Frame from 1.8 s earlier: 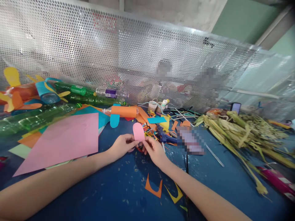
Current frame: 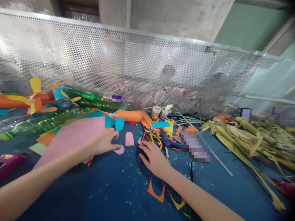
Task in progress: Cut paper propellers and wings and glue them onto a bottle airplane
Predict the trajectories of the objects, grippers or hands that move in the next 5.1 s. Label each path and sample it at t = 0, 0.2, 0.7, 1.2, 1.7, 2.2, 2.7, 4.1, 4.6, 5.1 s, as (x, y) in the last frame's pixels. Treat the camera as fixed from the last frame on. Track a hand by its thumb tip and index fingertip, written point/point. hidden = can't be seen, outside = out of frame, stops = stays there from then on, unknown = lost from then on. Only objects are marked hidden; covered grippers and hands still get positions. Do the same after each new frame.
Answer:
large pink paper sheet: (76, 136) (76, 134) (78, 133) (91, 142) (118, 156) (117, 147) (120, 145) stops
left hand: (119, 145)/(115, 142) (101, 160)/(104, 150) (96, 147)/(105, 146) (110, 150)/(123, 146) (135, 193)/(147, 189) (136, 180)/(142, 172) (128, 180)/(135, 178) (119, 174)/(125, 172) (119, 174)/(122, 174) (112, 174)/(115, 171)
right hand: (142, 154)/(138, 147) (142, 153)/(138, 147) (142, 154)/(138, 147) (142, 155)/(137, 146) (138, 163)/(131, 157) (142, 158)/(132, 155) (141, 155)/(134, 148) (133, 175)/(132, 158) (136, 170)/(134, 170) (136, 168)/(136, 170)

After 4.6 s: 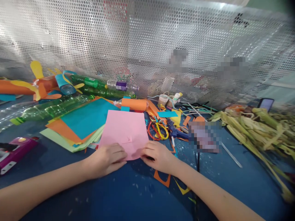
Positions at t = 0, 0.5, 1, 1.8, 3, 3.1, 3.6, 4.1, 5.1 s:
large pink paper sheet: (124, 133) (126, 132) (125, 130) (124, 129) stops
left hand: (125, 161)/(128, 160) (118, 160)/(122, 157) (114, 151)/(117, 151) (114, 146)/(116, 149) (122, 160)/(133, 154) (124, 163)/(134, 156) (124, 164)/(134, 153) (124, 163)/(133, 153) (123, 162)/(129, 155)
right hand: (142, 157)/(140, 157) (142, 156)/(142, 157) (141, 150)/(141, 147) (143, 146)/(144, 145) (143, 145)/(143, 144) (142, 146)/(143, 145) (143, 145)/(143, 144) (142, 155)/(137, 150) (148, 155)/(145, 153)

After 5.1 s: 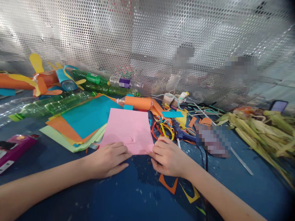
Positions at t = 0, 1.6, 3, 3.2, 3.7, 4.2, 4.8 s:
large pink paper sheet: (128, 130) (127, 132) (130, 135) (130, 135) (128, 137) (132, 121) (145, 111)
right hand: (153, 158)/(150, 156) (153, 153)/(156, 156) (150, 155)/(147, 152) (149, 155)/(146, 147) (153, 154)/(150, 154) (170, 131)/(168, 130) (174, 127)/(174, 125)

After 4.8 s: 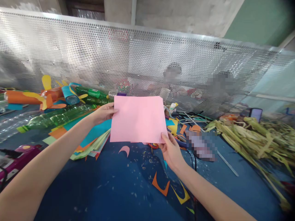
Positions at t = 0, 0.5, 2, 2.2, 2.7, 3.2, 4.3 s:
large pink paper sheet: (139, 120) (125, 136) (131, 134) (130, 134) (142, 122) (148, 120) (137, 128)
left hand: (120, 111)/(124, 106) (125, 122)/(126, 111) (143, 142)/(149, 133) (143, 144)/(148, 136) (150, 171)/(153, 168) (144, 141)/(142, 125) (143, 145)/(146, 142)
right hand: (163, 133)/(163, 131) (145, 148)/(144, 141) (152, 143)/(150, 135) (151, 144)/(150, 135) (157, 138)/(158, 128) (162, 132)/(166, 122) (158, 135)/(161, 127)

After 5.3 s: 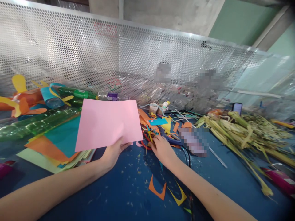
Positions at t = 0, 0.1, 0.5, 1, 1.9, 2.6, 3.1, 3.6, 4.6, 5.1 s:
large pink paper sheet: (109, 124) (109, 124) (111, 124) (112, 123) (108, 123) (108, 124) (103, 122) (97, 117) (101, 118) (101, 117)
red and yellow scissors: (148, 137) (148, 137) (148, 137) (148, 137) hidden (153, 136) (149, 142) (139, 155) (138, 158) (138, 158)
left hand: (125, 136)/(125, 130) (125, 136)/(125, 130) (126, 136)/(126, 131) (126, 136)/(124, 129) (124, 136)/(125, 132) (123, 136)/(124, 133) (123, 131)/(123, 127) (119, 123)/(120, 120) (122, 131)/(122, 127) (123, 130)/(126, 128)
right hand: (151, 142)/(151, 142) (151, 142)/(150, 139) (159, 135)/(151, 127) (158, 118)/(157, 118) unknown

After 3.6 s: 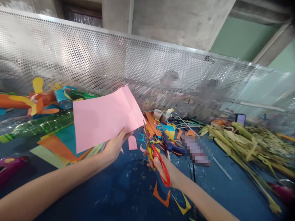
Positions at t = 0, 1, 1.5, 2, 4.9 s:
large pink paper sheet: (107, 120) (111, 121) (111, 120) (111, 120) (114, 123)
left hand: (127, 127)/(127, 124) (129, 135)/(129, 130) (130, 134)/(133, 132) (131, 133)/(133, 133) (134, 139)/(137, 142)
right hand: (153, 157)/(145, 156) (151, 160)/(145, 158) (152, 160)/(146, 157) (152, 160)/(149, 165) (156, 155)/(148, 163)

